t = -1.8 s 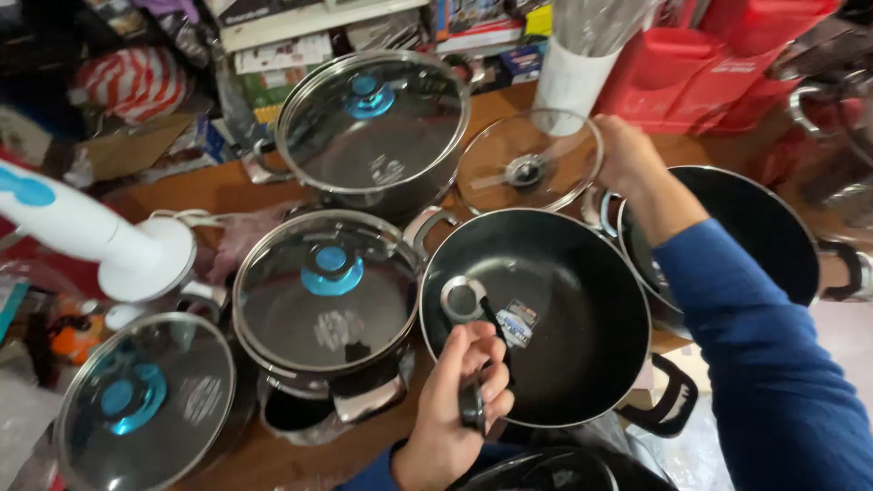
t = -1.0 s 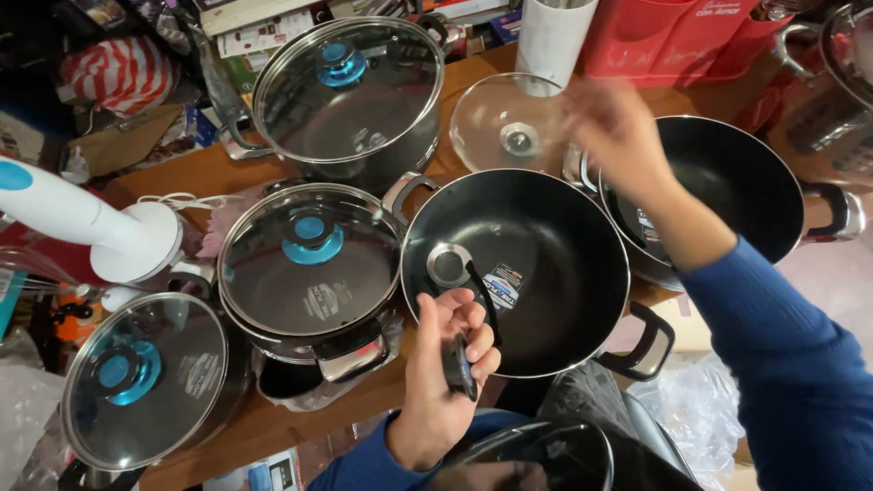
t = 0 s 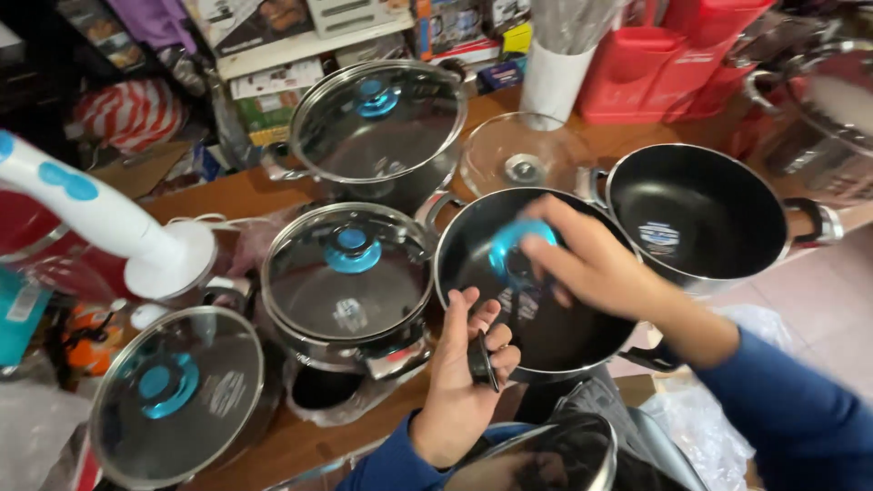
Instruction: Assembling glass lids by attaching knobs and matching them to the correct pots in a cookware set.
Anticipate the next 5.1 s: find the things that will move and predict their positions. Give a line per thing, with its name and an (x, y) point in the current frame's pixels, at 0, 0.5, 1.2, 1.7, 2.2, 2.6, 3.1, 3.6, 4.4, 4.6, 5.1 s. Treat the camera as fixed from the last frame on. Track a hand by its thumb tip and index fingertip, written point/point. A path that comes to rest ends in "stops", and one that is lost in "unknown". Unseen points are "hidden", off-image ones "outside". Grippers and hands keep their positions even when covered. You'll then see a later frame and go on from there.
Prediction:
black lid knob: (482, 361) (526, 355) (362, 314) (508, 328) hidden hidden hidden hidden (591, 312) (600, 308) (578, 309)
blue metal knob base ring: (520, 250) (560, 298) (362, 234) (575, 308) (575, 299) (585, 312) (589, 319) (575, 322) (599, 338) (592, 338) (585, 330)
large glass lid: (532, 461) (532, 461) (534, 397) (571, 322) (560, 337) (555, 344) (556, 345) (557, 346) (545, 356) stops
left hand: (450, 295)/(471, 297) (518, 284)/(527, 315) (363, 298)/(380, 271) (571, 283)/(575, 264) (594, 225)/(564, 233) (598, 265)/(570, 271) (603, 340)/(588, 283) (599, 258)/(551, 284) (648, 324)/(567, 302) (631, 347)/(574, 314) (580, 352)/(591, 312)
right hand: (527, 240)/(523, 236) outside/(625, 362) (769, 441)/(747, 432) (629, 423)/(632, 427) (634, 442)/(630, 442) (620, 446)/(621, 445) (619, 456)/(617, 447) (623, 458)/(632, 427) (604, 443)/(610, 435) (610, 446)/(612, 429) (621, 443)/(622, 437)

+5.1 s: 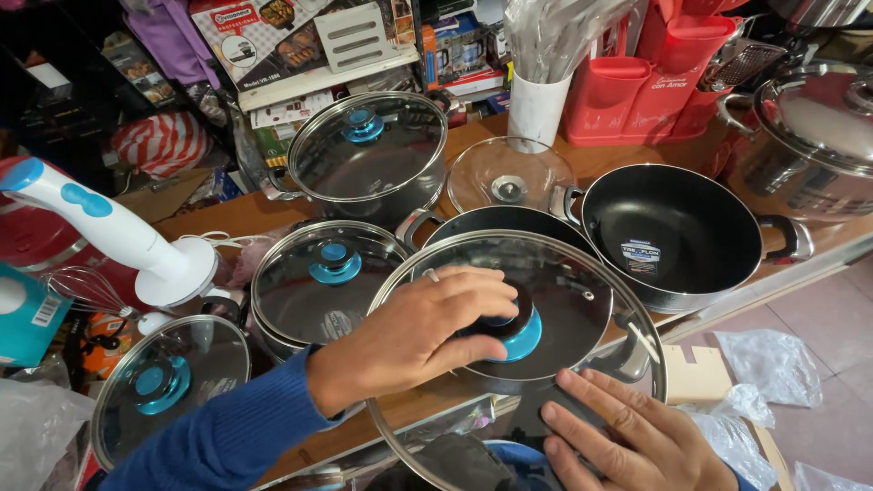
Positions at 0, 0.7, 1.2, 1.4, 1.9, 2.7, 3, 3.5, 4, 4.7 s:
black lid knob: (502, 311) (498, 313) (511, 286) (531, 312) (520, 381) (527, 386) (529, 383) (536, 381) (510, 371) (510, 378)
blue metal knob base ring: (506, 330) (502, 333) (519, 307) (539, 325) (523, 387) (529, 389) (533, 387) (540, 385) (513, 375) (514, 382)
large glass lid: (516, 368) (510, 377) (506, 340) (515, 311) (505, 382) stops
left hand: (500, 350)/(515, 314) (489, 350)/(492, 326) (473, 304)/(512, 274) (501, 283)/(521, 290) (496, 372)/(503, 354) (504, 381)/(520, 357) (501, 374)/(518, 364) (511, 353)/(561, 349) (488, 348)/(545, 364) (488, 354)/(539, 369)
right hand: (547, 440)/(547, 434) (543, 445)/(542, 436) (613, 319)/(603, 282) (563, 231)/(573, 194) (518, 281)/(520, 268) (532, 285)/(532, 272) (536, 289)/(535, 273) (537, 288)/(534, 271) stops

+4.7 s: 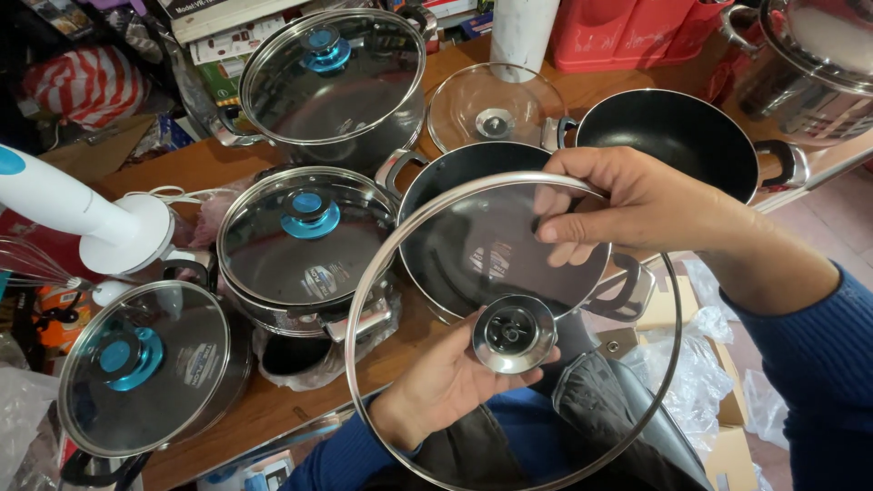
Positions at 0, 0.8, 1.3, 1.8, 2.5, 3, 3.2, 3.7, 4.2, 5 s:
black lid knob: (510, 330) (487, 327) (460, 322) (454, 317) (451, 319) (460, 319) (468, 317) (472, 313) stops
blue metal knob base ring: (514, 334) (487, 333) (460, 327) (453, 319) (451, 322) (461, 322) (468, 322) (471, 317) stops
large glass lid: (513, 334) (477, 330) (449, 314) (443, 305) (440, 310) (450, 312) (457, 311) (462, 310) (467, 313) (470, 316)
left hand: (486, 308)/(539, 319) (465, 315)/(515, 308) (454, 301)/(481, 296) (442, 292)/(476, 290) (449, 299)/(473, 293) (458, 300)/(481, 294) (465, 296)/(490, 296) (457, 302)/(494, 294) stops
right hand: (549, 237)/(545, 218) (635, 90)/(639, 80) (597, 216)/(608, 182) (605, 200)/(618, 182) (626, 157)/(609, 146) (625, 163)/(619, 171) (619, 160)/(619, 144) (596, 157)/(591, 161) (585, 167)/(583, 165) (589, 175)/(598, 161)

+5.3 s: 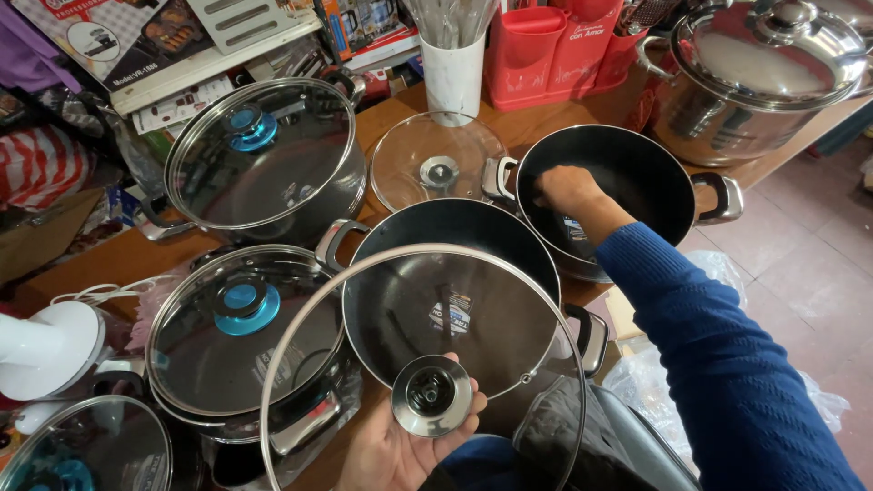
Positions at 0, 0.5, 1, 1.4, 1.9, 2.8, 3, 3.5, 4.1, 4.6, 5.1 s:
large glass lid: (423, 394) (423, 392) (423, 393) (431, 391) (446, 390) (439, 406) stops
left hand: (401, 380)/(453, 363) (400, 378)/(452, 362) (403, 378)/(454, 363) (408, 381)/(457, 362) (416, 379)/(469, 371) (409, 394)/(445, 370) (409, 391)/(448, 369) (409, 397)/(446, 368) (408, 395)/(445, 371) (408, 397)/(461, 379) (409, 395)/(453, 374)
right hand: (541, 204)/(544, 196) (535, 205)/(546, 197) (537, 205)/(542, 197) (539, 185)/(545, 178) (571, 296)/(554, 277) (464, 382)/(434, 395) (457, 385)/(427, 395) (447, 397)/(432, 402) (446, 392)/(421, 401) (508, 403)/(439, 380) (524, 381)/(456, 413)

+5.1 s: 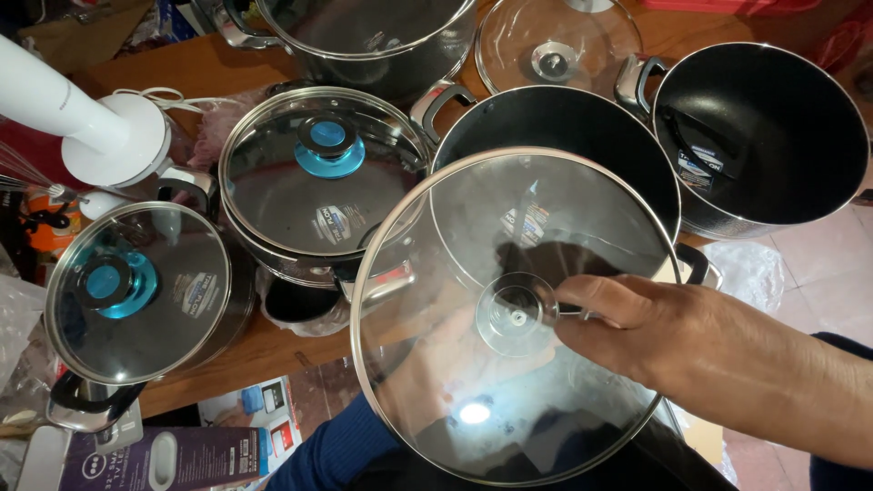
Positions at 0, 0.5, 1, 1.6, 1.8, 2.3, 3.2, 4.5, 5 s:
small metal screw: (567, 310) (533, 328) (528, 323) (525, 321) stops
left hand: (491, 296)/(544, 288) (482, 304)/(538, 294) (484, 313)/(525, 313) (475, 316)/(493, 321) (475, 310)/(493, 314) (479, 308)/(500, 312) (490, 292)/(536, 289) (500, 292)/(542, 290) (502, 295)/(541, 288)
right hand: (634, 317)/(550, 328) (579, 340)/(553, 343) (553, 342)/(545, 336) (541, 345)/(537, 322) (540, 347)/(535, 321) (558, 331)/(540, 333) (544, 341)/(534, 313) (546, 334)/(533, 314) (547, 335)/(527, 317)

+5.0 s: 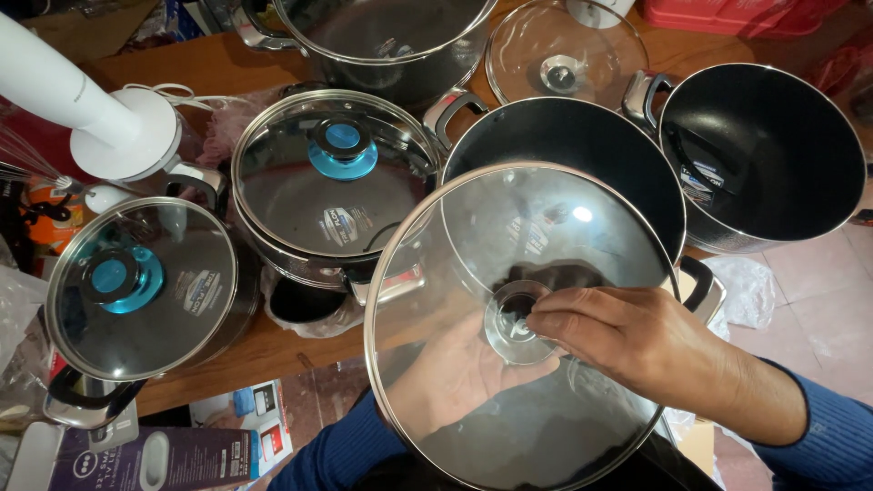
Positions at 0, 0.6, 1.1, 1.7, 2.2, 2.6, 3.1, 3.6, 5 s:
blue metal knob base ring: (522, 322) (522, 322) (523, 321) (521, 319) (522, 323) (522, 324) (534, 328) (530, 336) (513, 347)
large glass lid: (522, 327) (523, 327) (521, 325) (523, 323) (525, 324) (525, 326) (533, 326) (526, 333) (511, 342)
small metal screw: (525, 326) (524, 325) (524, 324) (516, 323) (516, 325) (521, 323) (527, 330) (524, 341) (510, 347)
left hand: (505, 299)/(543, 293) (506, 302)/(544, 291) (498, 294)/(543, 291) (500, 300)/(544, 292) (499, 296)/(550, 291) (497, 296)/(550, 289) (517, 329)/(547, 272) (504, 328)/(540, 280) (489, 332)/(530, 287)
right hand: (551, 338)/(532, 320) (553, 333)/(529, 326) (563, 332)/(532, 323) (565, 334)/(527, 318) (564, 337)/(529, 319) (549, 348)/(529, 326) (557, 362)/(540, 338) (539, 367)/(535, 334) (503, 366)/(551, 365)

